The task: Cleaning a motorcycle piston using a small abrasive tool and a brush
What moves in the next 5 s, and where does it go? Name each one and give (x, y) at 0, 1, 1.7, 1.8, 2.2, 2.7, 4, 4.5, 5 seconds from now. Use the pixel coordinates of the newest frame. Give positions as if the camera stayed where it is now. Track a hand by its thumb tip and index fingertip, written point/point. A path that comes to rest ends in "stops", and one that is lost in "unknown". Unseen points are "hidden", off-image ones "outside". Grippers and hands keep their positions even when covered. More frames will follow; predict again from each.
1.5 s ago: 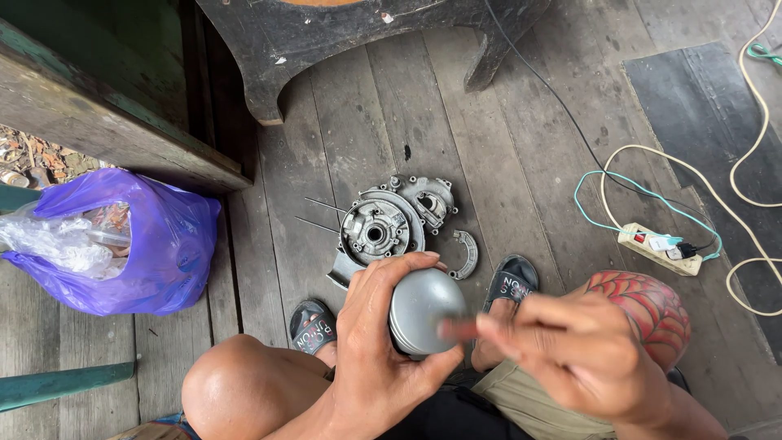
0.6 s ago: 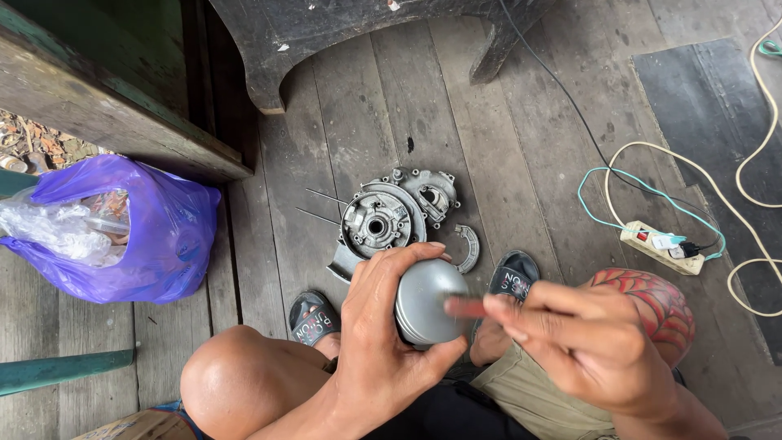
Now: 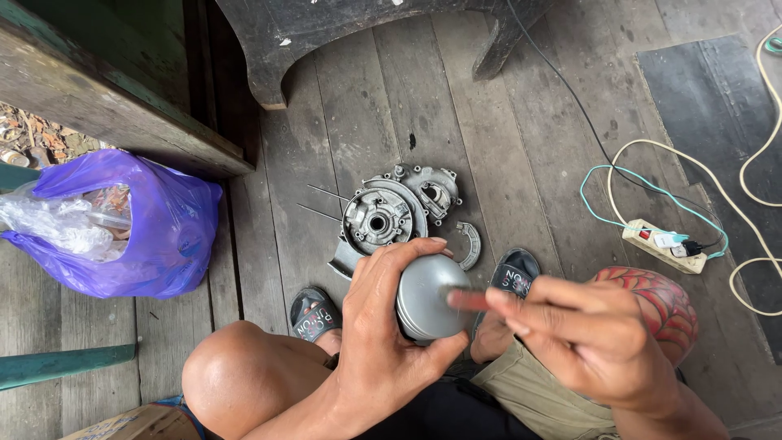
silver metal piston: (434, 298) (434, 302) (431, 300) (429, 297) (434, 297) (439, 280) (439, 299) (438, 297) (420, 289)
small red-handled wire brush: (496, 302) (494, 329) (489, 326) (494, 292) (499, 283) (550, 311) hidden hidden outside
left hand: (453, 334)/(438, 249) (474, 328)/(443, 251) (465, 325)/(437, 248) (449, 326)/(434, 247) (453, 328)/(440, 248) (455, 311)/(443, 232) (458, 328)/(449, 246) (457, 318)/(446, 243) (446, 306)/(430, 237)
right hand: (515, 319)/(490, 298) (512, 348)/(485, 331) (509, 347)/(482, 326) (512, 313)/(486, 289) (514, 306)/(489, 283) (717, 335)/(520, 282) unknown

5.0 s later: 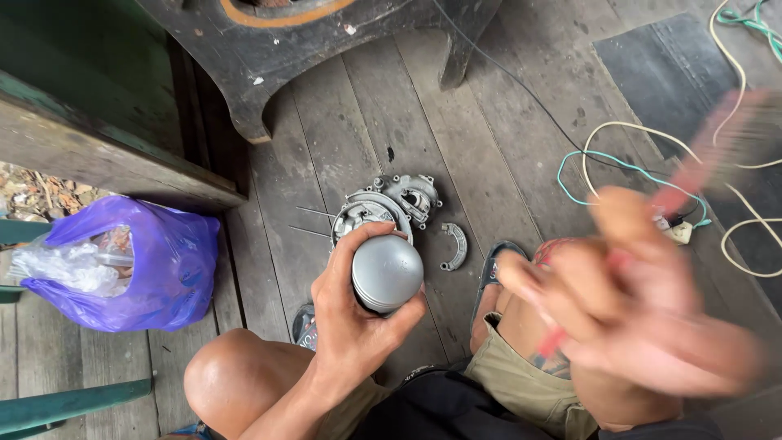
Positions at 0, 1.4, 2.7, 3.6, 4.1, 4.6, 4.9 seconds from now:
silver metal piston: (386, 274) (388, 266) (369, 274) (372, 275) stops
small red-handled wire brush: (654, 218) (459, 266) (432, 266) (435, 257) (431, 280) stops
left hand: (414, 289)/(388, 226) (413, 288)/(395, 227) (360, 247)/(387, 226) (363, 244)/(393, 227) stops
right hand: (658, 333)/(652, 262) (463, 275)/(453, 269) (447, 278)/(432, 272) (445, 275)/(430, 265) (445, 288)/(430, 279) (444, 285)/(427, 275) (444, 283)/(428, 273)

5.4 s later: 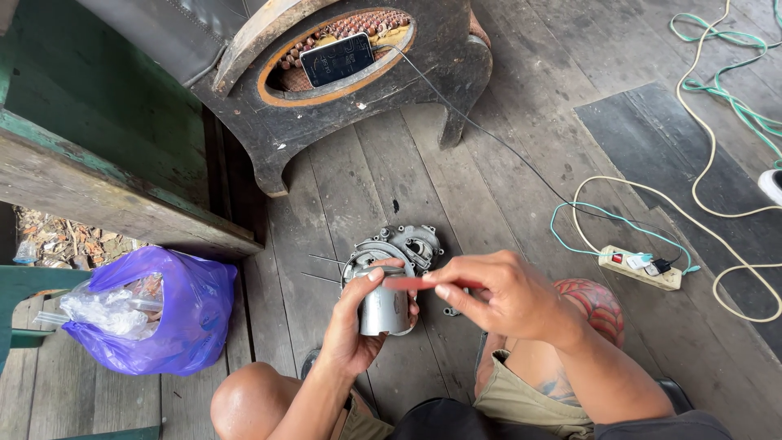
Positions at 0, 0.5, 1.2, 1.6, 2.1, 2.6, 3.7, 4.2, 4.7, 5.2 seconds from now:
silver metal piston: (384, 302) (384, 304) (386, 307) (384, 305) (384, 306) (385, 307) (395, 314) (400, 324) stops
small red-handled wire brush: (435, 284) (436, 279) (435, 297) (426, 316) (437, 291) (438, 286) (438, 322) (441, 326) (460, 303) (448, 337)
left hand: (375, 274)/(400, 263) (377, 276)/(401, 265) (377, 279)/(403, 267) (377, 280)/(403, 266) (379, 279)/(404, 267) (378, 281)/(404, 266) (392, 289)/(414, 275) (399, 297)/(419, 281) stops
right hand: (444, 296)/(431, 287) (444, 295)/(431, 288) (447, 309)/(433, 300) (444, 321)/(429, 313) (447, 305)/(436, 296) (449, 301)/(435, 293) (455, 331)/(440, 323) (458, 335)/(444, 325) (468, 324)/(456, 315) (465, 343)/(449, 336)

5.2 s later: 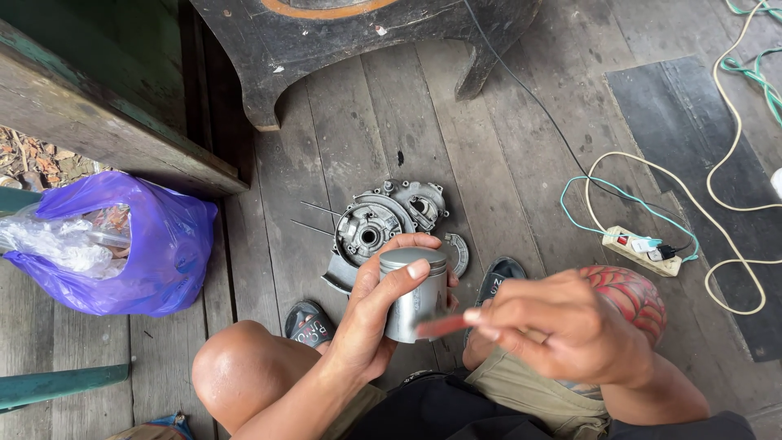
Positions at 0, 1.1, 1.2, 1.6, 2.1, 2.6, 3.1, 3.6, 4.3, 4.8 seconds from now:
small red-handled wire brush: (473, 319) (483, 298) (475, 319) (498, 273) (489, 292) (492, 285) (495, 285) (485, 299) (481, 311) (476, 321)
left hand: (418, 269)/(438, 245) (419, 271)/(439, 245) (419, 270)/(439, 245) (421, 270)/(439, 244) (425, 280)/(444, 250) (410, 274)/(439, 250) (410, 280)/(442, 255) (402, 275)/(444, 259) (391, 272)/(434, 251) (391, 271)/(434, 252)
right hand: (491, 327)/(477, 319) (498, 314)/(485, 304) (495, 325)/(480, 318) (509, 295)/(496, 283) (494, 308)/(483, 295) (500, 301)/(486, 290) (499, 299)/(488, 289) (490, 310)/(487, 302) (492, 325)/(480, 320) (487, 325)/(482, 324)

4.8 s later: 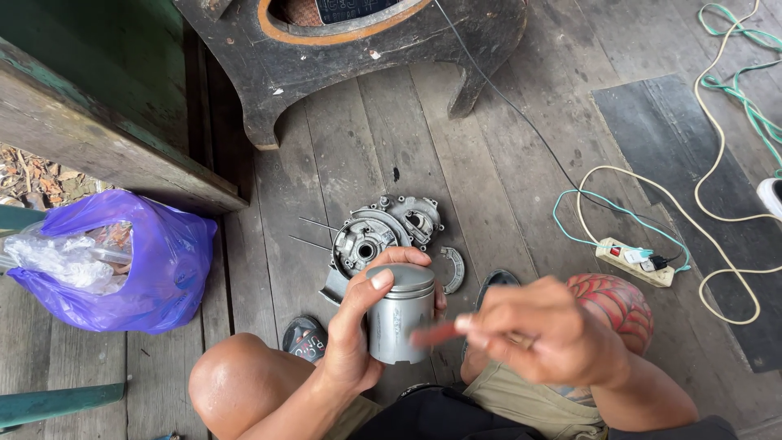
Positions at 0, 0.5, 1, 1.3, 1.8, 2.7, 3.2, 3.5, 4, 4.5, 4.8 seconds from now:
small red-handled wire brush: (467, 328) (484, 294) (465, 322) (464, 321) (480, 298) (464, 328) (478, 287) (478, 287) (472, 306) (465, 316) (467, 314)
right hand: (477, 332)/(473, 330) (487, 316)/(477, 306) (475, 328)/(469, 322) (474, 330)/(465, 322) (486, 318)/(476, 312) (477, 334)/(467, 327) (482, 303)/(472, 292) (481, 307)/(473, 297) (479, 320)/(472, 311) stops

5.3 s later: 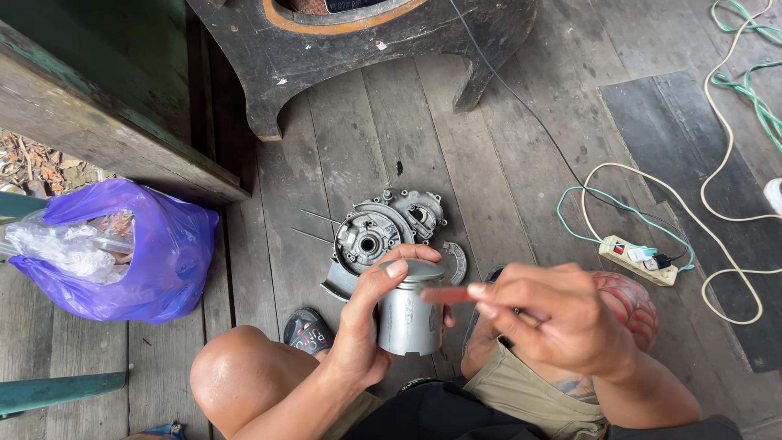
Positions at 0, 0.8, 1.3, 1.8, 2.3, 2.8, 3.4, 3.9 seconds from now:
small red-handled wire brush: (480, 295) (488, 286) (473, 320) (478, 293) (483, 300) (468, 320) (477, 304) (475, 314)
right hand: (487, 308)/(479, 299) (490, 309)/(480, 298) (484, 329)/(473, 320) (483, 308)/(475, 299) (487, 319)/(479, 310) (477, 330)/(471, 323) (486, 320)/(473, 309) (488, 328)/(472, 318)

